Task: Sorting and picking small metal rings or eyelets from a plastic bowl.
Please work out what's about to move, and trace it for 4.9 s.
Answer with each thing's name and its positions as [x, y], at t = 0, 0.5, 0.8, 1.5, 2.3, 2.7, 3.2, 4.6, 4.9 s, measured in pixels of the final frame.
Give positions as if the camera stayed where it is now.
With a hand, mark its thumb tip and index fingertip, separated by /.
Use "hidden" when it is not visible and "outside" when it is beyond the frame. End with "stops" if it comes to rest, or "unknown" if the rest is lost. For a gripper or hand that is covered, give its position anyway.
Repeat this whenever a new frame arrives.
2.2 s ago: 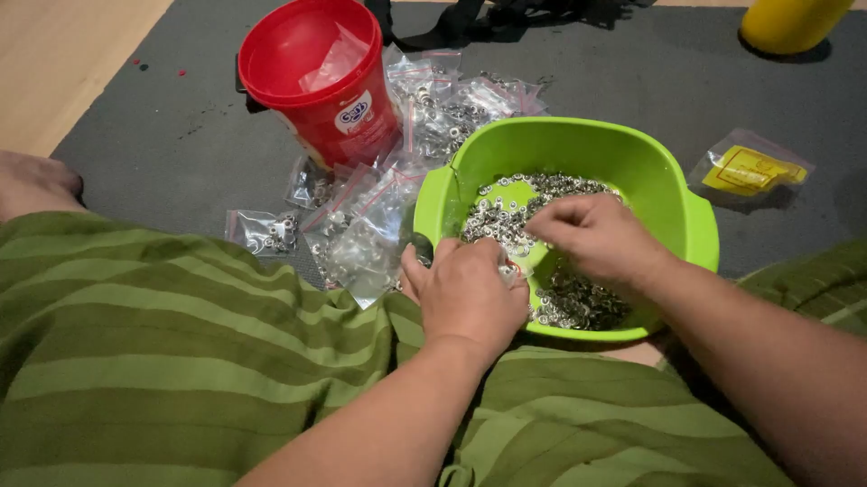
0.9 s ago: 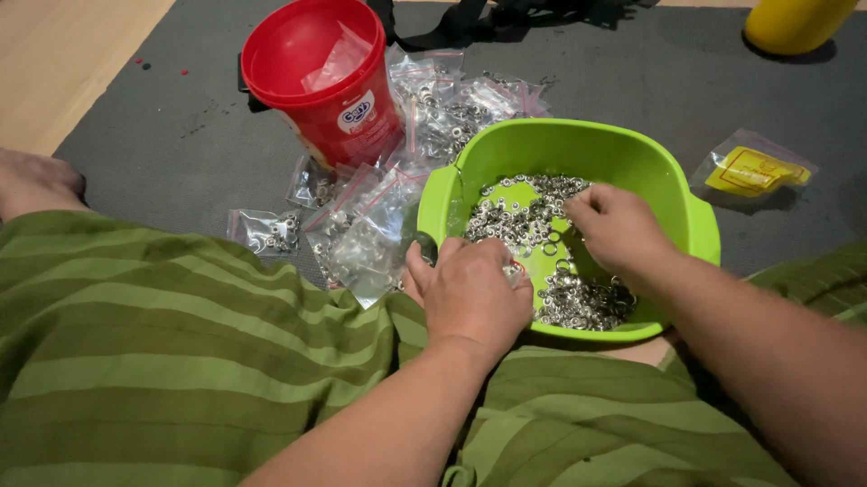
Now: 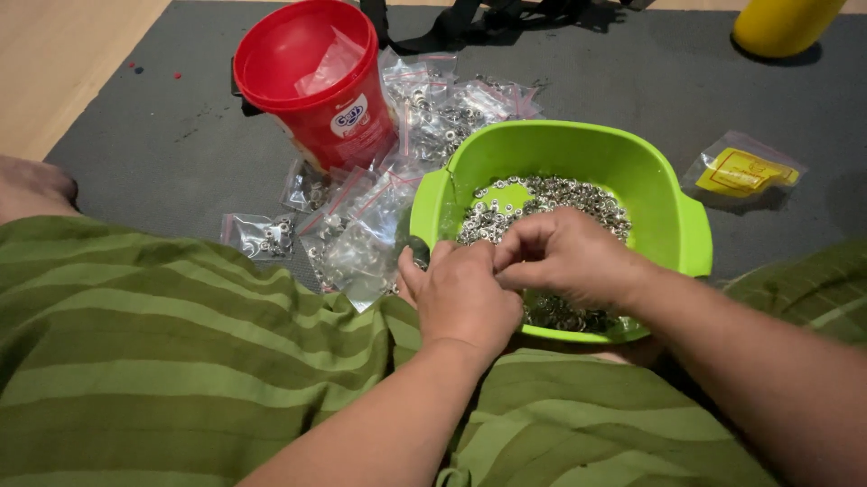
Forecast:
small clear zip bag of metal eyelets: [506, 275] [504, 275] [507, 275] [507, 273] [503, 277] [507, 277] [507, 275] [536, 272] [538, 276]
left hand: [512, 283]/[497, 278] [511, 283]/[498, 273] [514, 282]/[502, 276] [514, 281]/[500, 271] [512, 283]/[500, 273] [516, 285]/[501, 274] [515, 284]/[501, 275] [523, 264]/[522, 262] [529, 267]/[525, 261]
right hand: [496, 278]/[492, 266] [529, 227]/[526, 217] [546, 236]/[540, 226] [552, 249]/[542, 242] [564, 236]/[558, 230] [586, 213]/[581, 192] [579, 214]/[573, 194] [555, 247]/[536, 215] [560, 266]/[547, 257]

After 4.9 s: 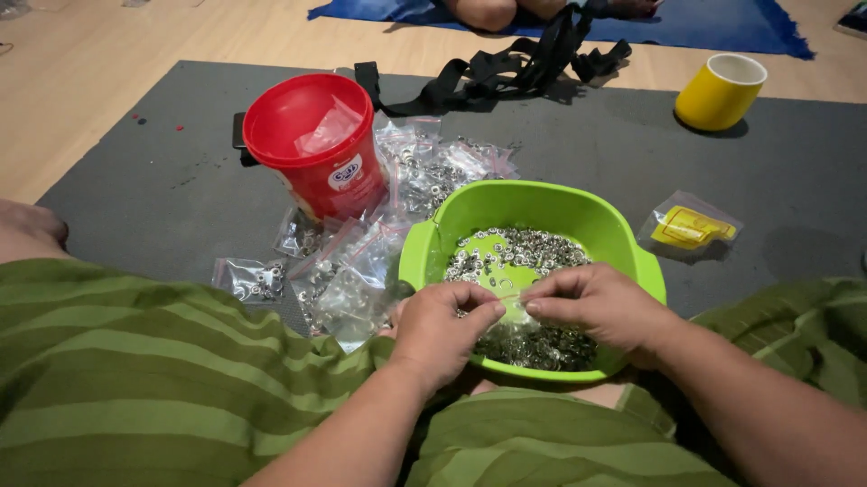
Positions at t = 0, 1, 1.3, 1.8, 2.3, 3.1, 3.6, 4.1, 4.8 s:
small clear zip bag of metal eyelets: [512, 318] [515, 327] [503, 341] [445, 243] [406, 275] [345, 323] stops
small clear zip bag: hidden hidden hidden hidden hidden hidden [362, 128] [521, 268] [488, 248]
bunch of empty clear zip bags: hidden hidden hidden hidden hidden hidden [357, 117] [531, 263] [659, 231]
red plastic bucket: [320, 150] [320, 150] [320, 150] [320, 150] [320, 150] [312, 183] [305, 129] [322, 146] [322, 146]
left hand: [502, 310]/[499, 304] [508, 315]/[500, 325] [505, 323]/[497, 330] [423, 237]/[428, 247] [339, 200]/[307, 165] [348, 219]/[344, 226] [368, 139]/[321, 107] [504, 266]/[509, 273] [472, 240]/[486, 244]
right hand: [531, 309]/[519, 300] [527, 317]/[526, 321] [513, 333]/[507, 330] [524, 287]/[518, 249] [516, 305]/[512, 270] [512, 323]/[507, 301] [507, 322]/[504, 299] [547, 266]/[544, 267] [697, 228]/[712, 228]

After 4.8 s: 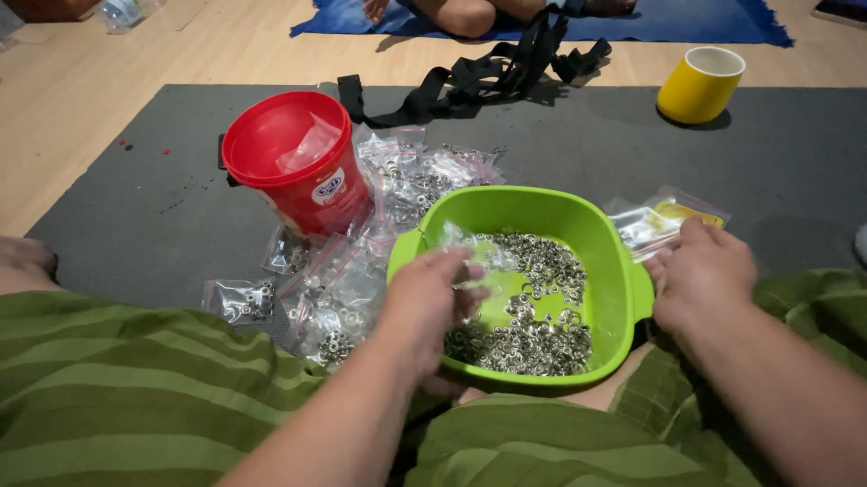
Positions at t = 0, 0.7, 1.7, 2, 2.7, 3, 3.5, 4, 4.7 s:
small clear zip bag: [474, 257] [508, 327] [506, 315] [503, 303] [509, 309] [512, 319] [510, 314] [509, 309] [496, 300]
bunch of empty clear zip bags: [646, 230] [613, 215] [613, 215] [613, 215] [613, 215] [613, 215] [613, 215] hidden hidden
left hand: [457, 251]/[472, 253] [510, 335]/[498, 332] [504, 327]/[488, 336] [507, 328]/[492, 335] [523, 326]/[490, 282] [529, 335]/[496, 286] [528, 332]/[499, 292] [507, 334]/[508, 293] [492, 311]/[491, 290]
right hand: [684, 225]/[700, 224] [511, 321]/[507, 313] [511, 307]/[513, 307] [515, 303]/[517, 306] [518, 295]/[521, 304] [517, 314]/[513, 322] [516, 312]/[516, 305] [510, 327]/[500, 319] [526, 282]/[516, 273]

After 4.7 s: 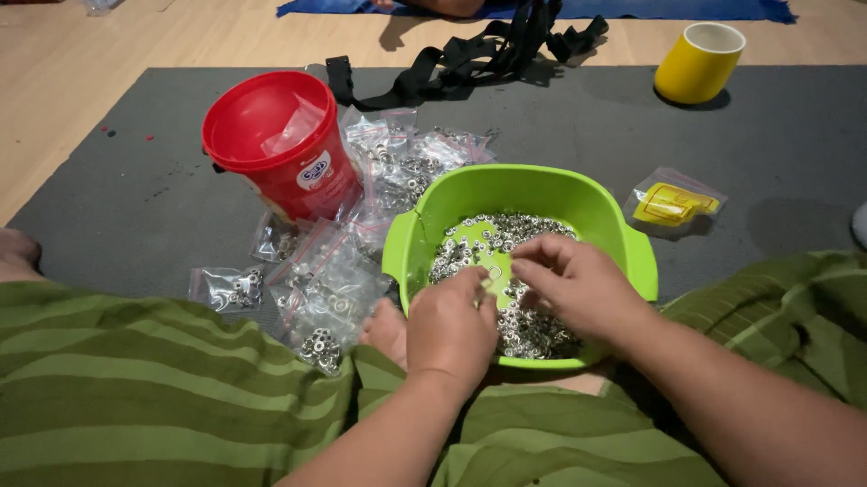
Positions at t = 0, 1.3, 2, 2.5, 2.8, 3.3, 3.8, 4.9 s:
small clear zip bag: [489, 287] [459, 281] stops
left hand: [485, 298]/[484, 277] [466, 304]/[454, 276] [472, 308]/[458, 281] [472, 308]/[458, 282] [473, 303]/[458, 277] [470, 305]/[459, 282] [468, 303]/[458, 281] [470, 301]/[455, 270]
right hand: [519, 268]/[509, 259] [511, 280]/[509, 275] [505, 254]/[510, 240] [518, 267]/[516, 250] [522, 259]/[519, 244] [524, 250]/[510, 224] [527, 241]/[520, 236] [501, 247]/[509, 233]

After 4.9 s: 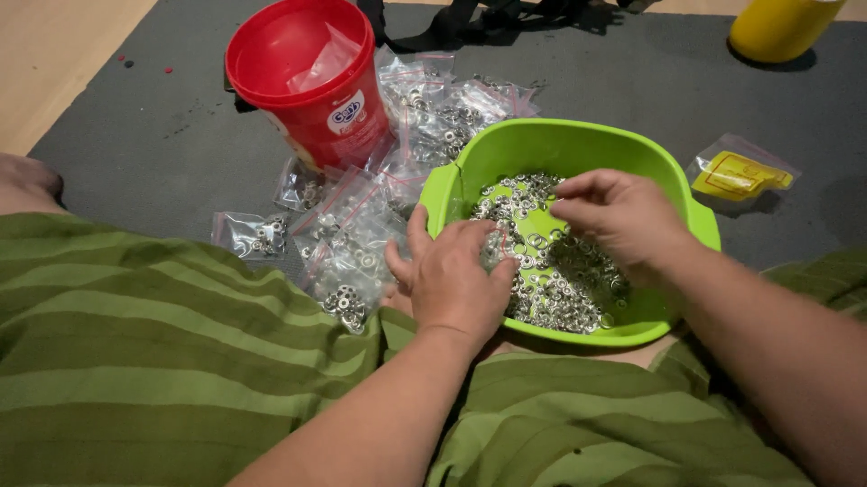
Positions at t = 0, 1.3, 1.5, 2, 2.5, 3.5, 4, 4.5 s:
left hand: [507, 265]/[493, 231] [505, 267]/[501, 244] [510, 269]/[508, 245] [504, 266]/[498, 242] stops
right hand: [547, 209]/[557, 194] [583, 233]/[570, 225] [575, 225]/[569, 223] [516, 236]/[501, 238] [568, 238]/[564, 231] [543, 224]/[533, 211] [530, 216]/[537, 196] [583, 213]/[572, 201]

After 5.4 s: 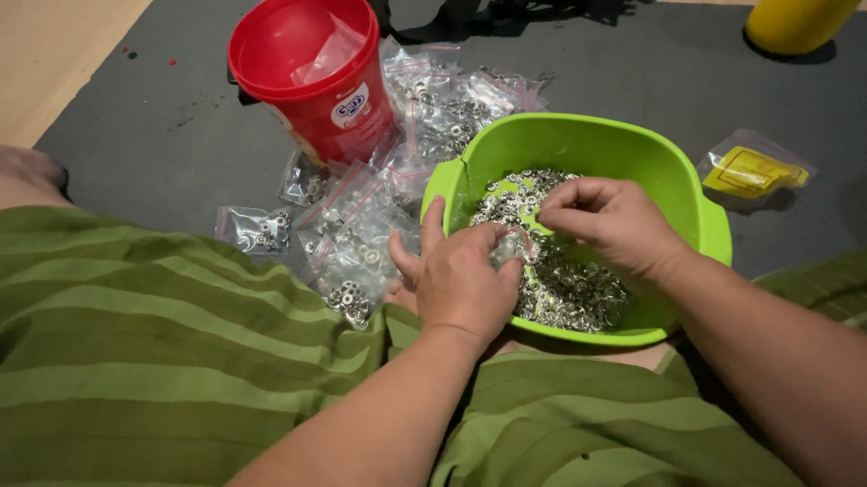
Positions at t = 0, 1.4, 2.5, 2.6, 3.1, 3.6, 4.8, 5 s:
right hand: [541, 222]/[546, 214] [526, 231]/[518, 226] [530, 215]/[533, 223] [534, 212]/[539, 214] [525, 239]/[528, 251] [523, 239]/[539, 255] [589, 210]/[584, 195] [594, 205]/[583, 194]

